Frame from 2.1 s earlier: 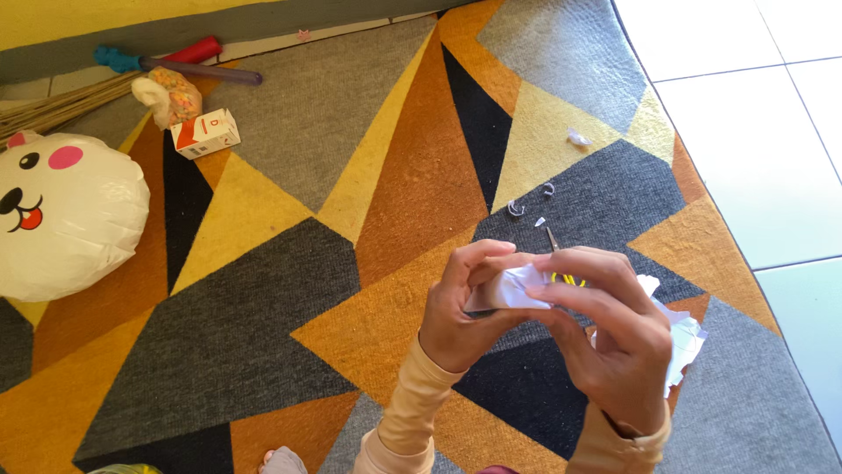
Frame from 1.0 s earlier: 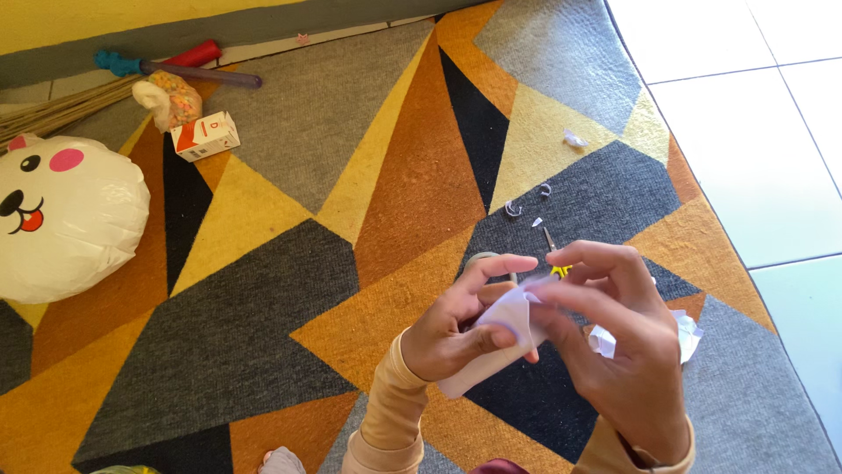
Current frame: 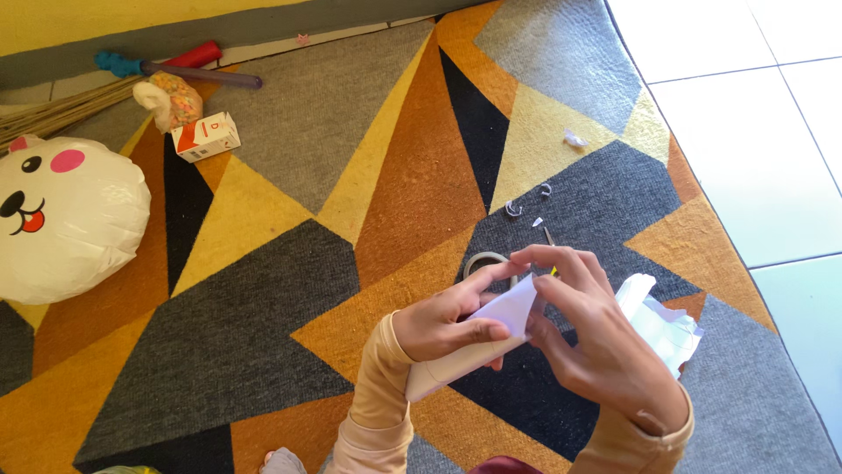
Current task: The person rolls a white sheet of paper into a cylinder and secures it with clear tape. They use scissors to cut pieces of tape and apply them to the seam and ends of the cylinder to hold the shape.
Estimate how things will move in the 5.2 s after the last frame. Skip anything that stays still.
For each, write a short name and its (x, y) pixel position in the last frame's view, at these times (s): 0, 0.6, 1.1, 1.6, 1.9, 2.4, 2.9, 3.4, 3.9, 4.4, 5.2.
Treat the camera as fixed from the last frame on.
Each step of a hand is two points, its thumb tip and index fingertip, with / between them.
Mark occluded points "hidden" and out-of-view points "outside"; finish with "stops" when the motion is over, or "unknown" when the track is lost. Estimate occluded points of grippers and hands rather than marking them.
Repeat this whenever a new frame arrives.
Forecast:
white paper tube: (476, 342) (480, 344) (477, 340) (486, 326) (505, 285) (509, 276) (499, 293) (497, 279) (500, 278) (503, 288) (503, 307)
left hand: (505, 330)/(525, 264) (507, 330)/(527, 265) (503, 326)/(524, 260) (500, 321)/(516, 253) (518, 320)/(508, 247) (528, 296)/(516, 259) (524, 287)/(520, 259) (498, 247)/(509, 237) (499, 245)/(507, 234) (495, 236)/(495, 235) (504, 243)/(509, 249)
right hand: (528, 323)/(524, 309) (533, 319)/(534, 303) (525, 317)/(525, 304) (547, 318)/(553, 307) (525, 296)/(527, 283) (522, 272)/(525, 268) (537, 253)/(544, 225) (516, 257)/(512, 244) (517, 249)/(512, 238) (522, 241)/(517, 234) (524, 246)/(521, 237)

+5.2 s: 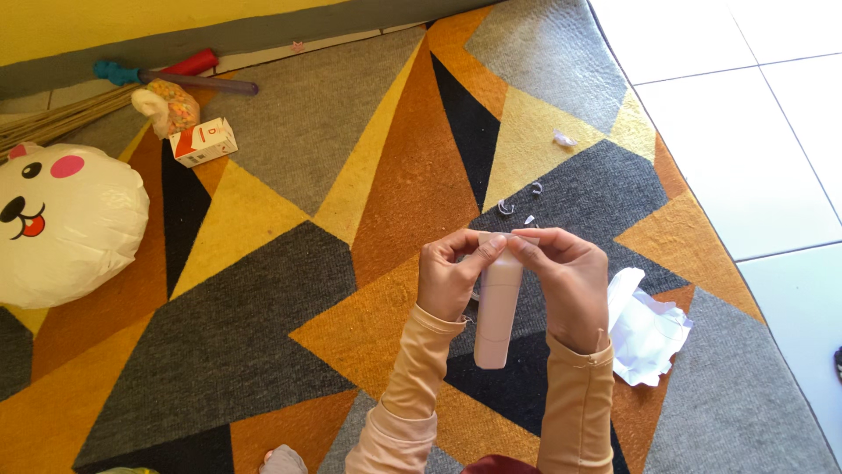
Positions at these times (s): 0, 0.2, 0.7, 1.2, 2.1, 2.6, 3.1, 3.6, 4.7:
white paper tube: (497, 303) (503, 303) (495, 299) (503, 299) (484, 298) (435, 305) (432, 305) (428, 309) (420, 250)
roll of clear tape: (475, 295) (475, 295) (475, 295) (475, 295) (475, 295) (475, 295) (475, 295) (475, 282) (456, 240)
left hand: (497, 240)/(503, 245) (500, 236)/(505, 242) (484, 229)/(497, 239) (496, 245)/(500, 245) (487, 247)/(485, 247) (423, 243)/(432, 247) (429, 277)/(430, 275) (429, 283)/(413, 268) (443, 254)/(441, 232)
right hand: (517, 242)/(514, 234) (522, 239)/(521, 233) (513, 240)/(508, 238) (513, 242)/(511, 234) (498, 251)/(493, 245) (447, 248)/(443, 249) (451, 253)/(443, 259) (484, 269)/(486, 262) (475, 232)/(477, 220)

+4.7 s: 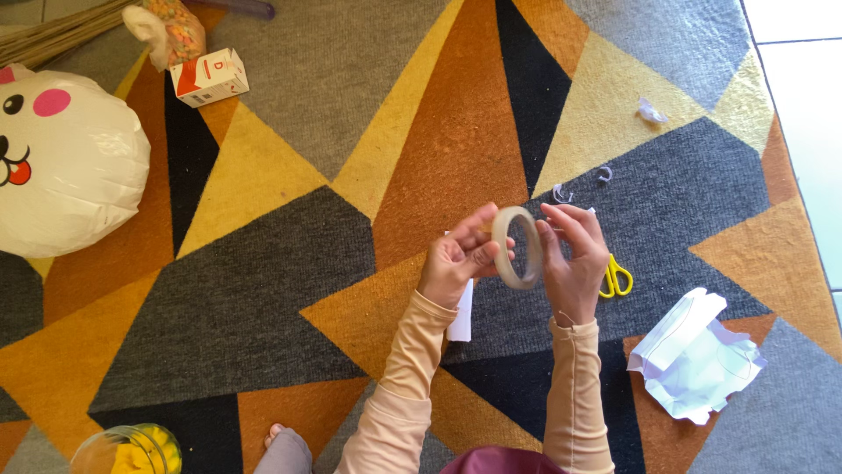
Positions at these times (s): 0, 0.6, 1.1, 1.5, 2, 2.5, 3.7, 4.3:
roll of clear tape: (517, 248) (527, 214) (540, 220) (538, 216) (555, 218) (556, 219) (646, 234) (653, 223)
left hand: (494, 248)/(493, 210) (515, 260)/(519, 232) (525, 268)/(529, 250) (523, 258)/(526, 243) (529, 264)/(543, 241) (528, 267)/(543, 249) (592, 266)/(599, 243) (605, 266)/(620, 224)
right hand: (538, 223)/(544, 207) (532, 235)/(521, 221) (576, 226)/(542, 232) (572, 243)/(539, 223) (594, 261)/(557, 215) (568, 263)/(555, 206) (582, 262)/(601, 217) (590, 263)/(616, 216)

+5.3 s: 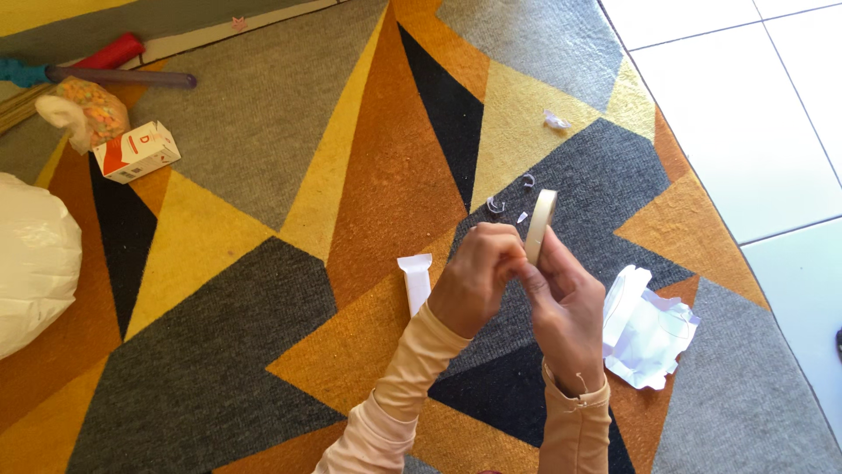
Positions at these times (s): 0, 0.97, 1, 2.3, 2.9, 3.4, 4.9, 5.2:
roll of clear tape: (541, 228) (523, 230) (523, 230) (529, 240) (508, 286) (472, 246) (476, 270) (479, 253)
yellow-handled scissors: (558, 280) (558, 280) (558, 280) (558, 280) (558, 280) (549, 256) (561, 274) (532, 273)
left hand: (525, 256)/(518, 245) (537, 296)/(539, 232) (538, 297)/(539, 232) (526, 257)/(514, 250) (516, 247)/(514, 241) (477, 235)/(480, 216) (485, 249)/(494, 204) (487, 231)/(490, 193)
right hand: (518, 266)/(532, 220) (551, 271)/(532, 255) (550, 276)/(532, 256) (514, 283)/(548, 217) (526, 264)/(514, 234) (558, 262)/(567, 246) (529, 298)/(552, 254) (485, 282)/(504, 253)

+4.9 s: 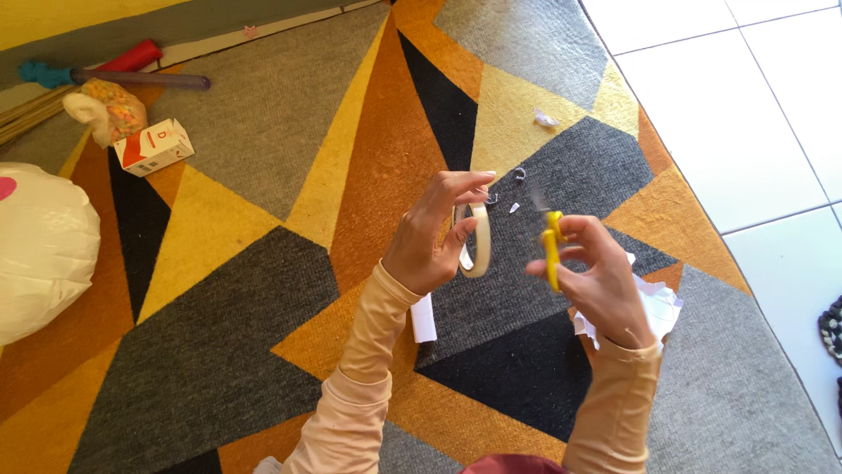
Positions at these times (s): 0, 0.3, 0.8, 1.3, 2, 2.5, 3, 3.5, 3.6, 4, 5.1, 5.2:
roll of clear tape: (474, 238) (476, 224) (465, 238) (467, 242) (471, 250) (473, 253) (470, 251) (477, 261) (478, 261) (475, 265) (482, 255) (489, 255)
yellow-handled scissors: (550, 242) (523, 238) (511, 239) (507, 243) (509, 239) (531, 239) (538, 266) (542, 253) (540, 252) (536, 252) (554, 262) (535, 272)
left hand: (481, 222)/(488, 176) (483, 205)/(485, 169) (483, 206)/(473, 162) (482, 203)/(482, 191) (484, 215)/(490, 204) (490, 251)/(491, 195) (469, 250)/(493, 201) (474, 260)/(506, 217) (474, 262)/(505, 219) (477, 264)/(508, 223) (484, 251)/(495, 201) (491, 248)/(498, 191)
right hand: (523, 270)/(543, 232) (481, 253)/(499, 230) (467, 250)/(485, 227) (472, 246)/(491, 232) (479, 241)/(497, 233) (492, 258)/(505, 239) (525, 302)/(554, 266) (529, 297)/(563, 251) (527, 296)/(562, 248) (529, 287)/(559, 247) (513, 283)/(531, 249) (492, 294)/(504, 260)

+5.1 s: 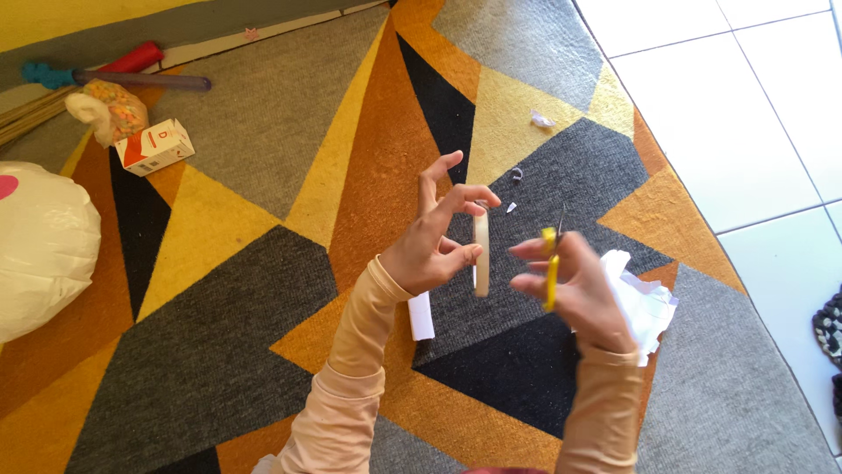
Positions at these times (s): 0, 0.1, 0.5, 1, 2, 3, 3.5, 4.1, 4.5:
roll of clear tape: (480, 253) (488, 253) (488, 246) (488, 245) (485, 256) (499, 278) stops
yellow-handled scissors: (551, 259) (533, 270) (531, 271) (525, 267) (531, 244) (523, 259) (520, 273) stops
cut piece of clear tape: hidden hidden hidden hidden hidden hidden hidden (427, 227) (410, 234)
left hand: (483, 249)/(493, 199) (489, 246)/(496, 189) (489, 245)/(487, 182) (493, 248)/(485, 196) (485, 264)/(495, 199) (477, 266)/(468, 215) (458, 254)/(455, 204) (414, 262)/(418, 218) (401, 233)/(396, 226)
right hand: (512, 281)/(529, 247) (490, 291)/(502, 258) (493, 285)/(506, 268) (492, 279)/(504, 266) (523, 283)/(551, 242) (515, 276)/(532, 269) (541, 262)/(547, 263) (439, 228)/(437, 228) (420, 232)/(423, 231)

